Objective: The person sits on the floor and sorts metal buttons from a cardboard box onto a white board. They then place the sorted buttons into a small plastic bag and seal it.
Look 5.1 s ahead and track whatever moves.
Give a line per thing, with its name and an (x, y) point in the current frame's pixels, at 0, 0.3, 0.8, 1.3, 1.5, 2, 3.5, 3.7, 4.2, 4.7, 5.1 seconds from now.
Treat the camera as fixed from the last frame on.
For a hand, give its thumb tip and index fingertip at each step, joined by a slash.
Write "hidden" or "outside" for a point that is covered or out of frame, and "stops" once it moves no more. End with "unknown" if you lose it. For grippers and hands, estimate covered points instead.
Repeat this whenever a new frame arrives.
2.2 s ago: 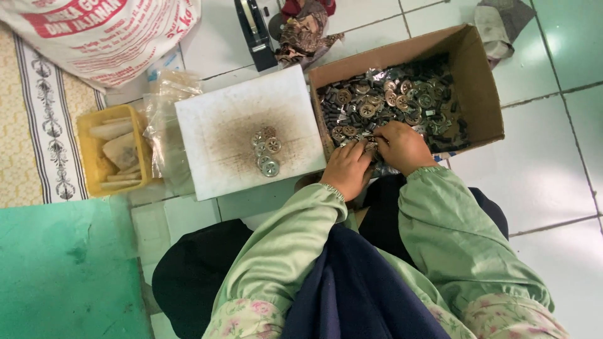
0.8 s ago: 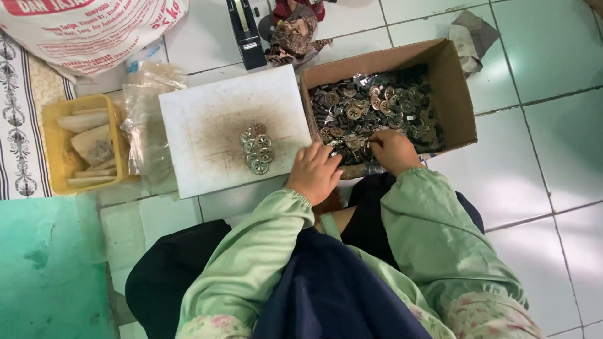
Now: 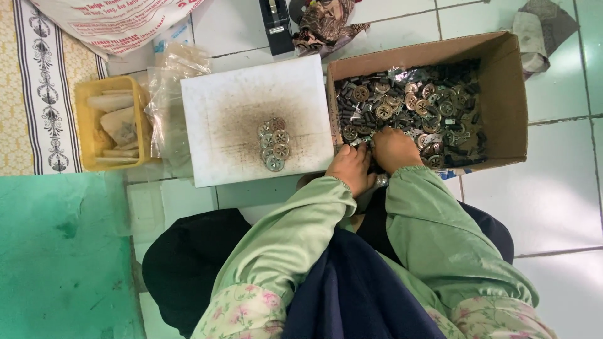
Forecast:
round metal button: hidden hidden (370, 154) (361, 147) (352, 159) (324, 185) (285, 159) stops
round metal button: hidden hidden hidden hidden hidden hidden hidden hidden hidden (426, 130) (378, 131)
left hand: (377, 175)/(369, 150) (376, 174)/(364, 156) (350, 188)/(347, 176) (312, 204)/(312, 192) (331, 186)/(333, 173) (323, 193)/(321, 184) (392, 167)/(391, 150) (384, 169)/(379, 158) (387, 169)/(379, 160) (387, 168)/(380, 160) (374, 179)/(376, 171)
right hand: (378, 146)/(381, 146) (380, 147)/(384, 144) (378, 145)/(379, 137) (370, 150)/(374, 138) (360, 161)/(363, 154) (328, 189)/(326, 190) (437, 141)/(434, 129) (449, 133)/(449, 122) (427, 132)/(447, 124) (421, 135)/(429, 130) (385, 135)/(385, 122)

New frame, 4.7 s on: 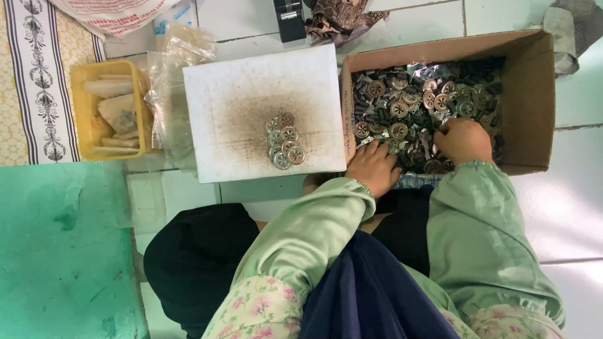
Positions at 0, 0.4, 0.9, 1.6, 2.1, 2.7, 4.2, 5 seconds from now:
round metal button: (442, 130) (393, 130) (296, 123) stops
left hand: (400, 169)/(392, 159) (388, 181)/(390, 174) (286, 145)/(286, 128) (317, 154)/(316, 133) (411, 168)/(408, 155) (406, 168)/(400, 156) (306, 181)/(298, 152) (249, 204)/(244, 211)
right hand: (437, 134)/(445, 130) (400, 135)/(401, 121) (304, 126)/(302, 113) (328, 141)/(326, 127) (443, 143)/(441, 130) (446, 144)/(443, 139) (314, 137)/(316, 126) (260, 223)/(258, 217)

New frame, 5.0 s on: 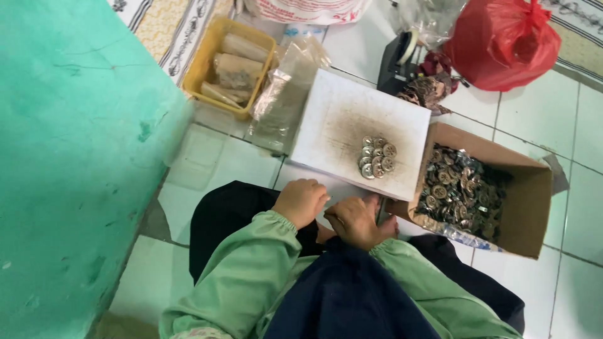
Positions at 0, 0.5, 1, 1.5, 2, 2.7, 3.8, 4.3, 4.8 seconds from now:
small clear plastic bag: hidden hidden (292, 95) (328, 146) (359, 214) (396, 259) (383, 236) (375, 253) (369, 221)
left hand: (327, 196)/(315, 202) (295, 137)/(299, 135) (286, 135)/(289, 132) (298, 143)/(268, 126) (327, 196)/(324, 195) (361, 290)/(374, 274) (371, 243)/(368, 213) (372, 253)/(376, 225) (353, 225)/(357, 214)
right hand: (328, 217)/(331, 211) (296, 107)/(296, 100) (290, 91)/(290, 90) (378, 146)/(387, 141) (401, 218)/(405, 216) (436, 248)/(438, 245) (400, 248)/(403, 239) (393, 247)/(384, 252) (386, 269)/(383, 251)

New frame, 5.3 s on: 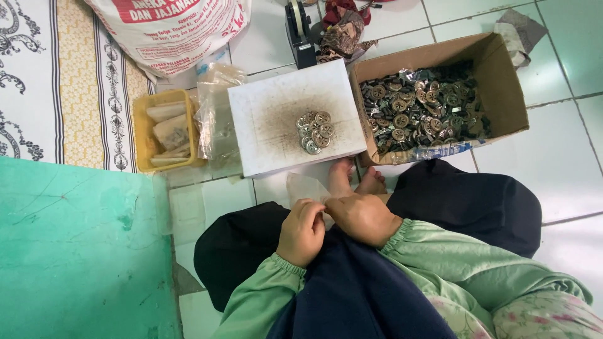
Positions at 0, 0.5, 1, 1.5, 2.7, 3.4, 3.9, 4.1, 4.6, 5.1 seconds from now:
small clear plastic bag: (309, 191) (307, 193) (295, 199) (297, 196) (263, 147) (239, 171) (261, 172) (263, 171) (247, 179) (264, 172)
round metal button: (317, 135) (317, 135) (317, 135) (317, 135) hidden hidden hidden hidden (318, 132) (265, 158)
round metal button: (321, 140) (321, 140) (321, 140) (321, 140) hidden (320, 136) (290, 133) (254, 172) hidden hidden
round metal button: (326, 130) (326, 130) (329, 130) (329, 130) (306, 110) hidden hidden hidden hidden hidden
left hand: (319, 211)/(324, 205) (298, 203)/(308, 188) (280, 205)/(290, 187) (283, 200)/(291, 182) (241, 153)/(244, 128) (218, 173)/(217, 149) (243, 170)/(242, 149) (244, 168)/(244, 147) (228, 183)/(227, 160) (246, 171)/(246, 149)
right hand: (334, 204)/(339, 207) (331, 160)/(330, 153) (332, 131)/(326, 109) (332, 132)/(332, 127) (319, 112)/(320, 96) (318, 138)/(326, 128) (304, 134)/(310, 121) (287, 136)/(288, 119) (315, 135)/(325, 126) (275, 151)/(272, 139)

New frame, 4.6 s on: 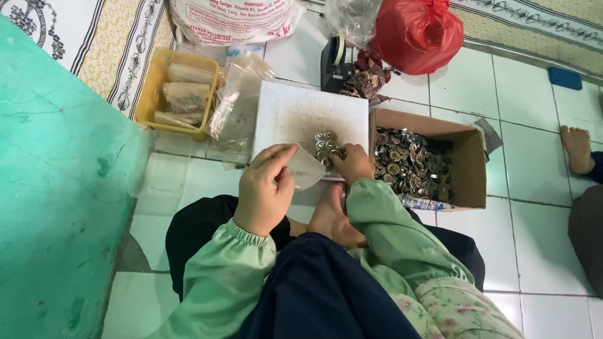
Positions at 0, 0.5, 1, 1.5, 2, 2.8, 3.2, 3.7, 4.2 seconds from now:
small clear plastic bag: (304, 169) (309, 169) (322, 171) (315, 171) (310, 173) (305, 173) (322, 174) (312, 175) (314, 166)
round metal button: (336, 153) (321, 157) hidden hidden hidden hidden hidden hidden hidden
round metal button: (327, 165) (331, 163) (335, 162) (339, 152) hidden hidden hidden hidden hidden
left hand: (282, 167)/(295, 145) (291, 163)/(302, 143) (298, 165)/(315, 143) (294, 165)/(305, 144) (284, 170)/(297, 145) (285, 169)/(293, 148) (295, 171)/(308, 146) (292, 170)/(301, 147) (295, 166)/(303, 142)
right hand: (333, 155)/(342, 151) (327, 154)/(332, 142) (333, 176)/(333, 156) (347, 156)/(357, 147) (323, 159)/(325, 148) (328, 148)/(334, 140) (336, 136)/(338, 131) (336, 147)/(338, 143) (341, 130)/(346, 119)

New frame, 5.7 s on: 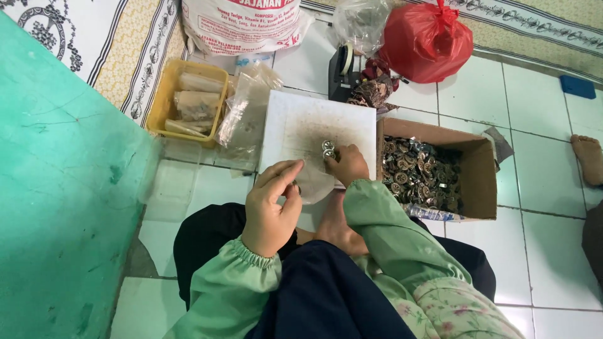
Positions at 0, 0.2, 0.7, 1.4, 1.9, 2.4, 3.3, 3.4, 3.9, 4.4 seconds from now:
small clear plastic bag: (314, 185) (309, 181) (308, 176) (306, 178) (314, 203) (324, 222) (385, 238) (386, 233) (387, 132) (336, 153)
left hand: (291, 184)/(300, 161) (289, 184)/(297, 162) (290, 176)/(295, 153) (293, 185)/(296, 161) (298, 192)/(301, 166) (301, 211)/(321, 188) (370, 237)/(378, 226) (372, 219)/(370, 217) (375, 125)/(378, 124) (327, 184)/(328, 183)
right hand: (324, 158)/(337, 152) (333, 158)/(338, 154) (339, 139)/(340, 127) (335, 140)/(340, 132) (311, 203)/(312, 184) (338, 249)/(338, 246) (413, 231)/(403, 224) (404, 212)/(399, 220) (423, 128)/(419, 122) (354, 189)/(353, 168)

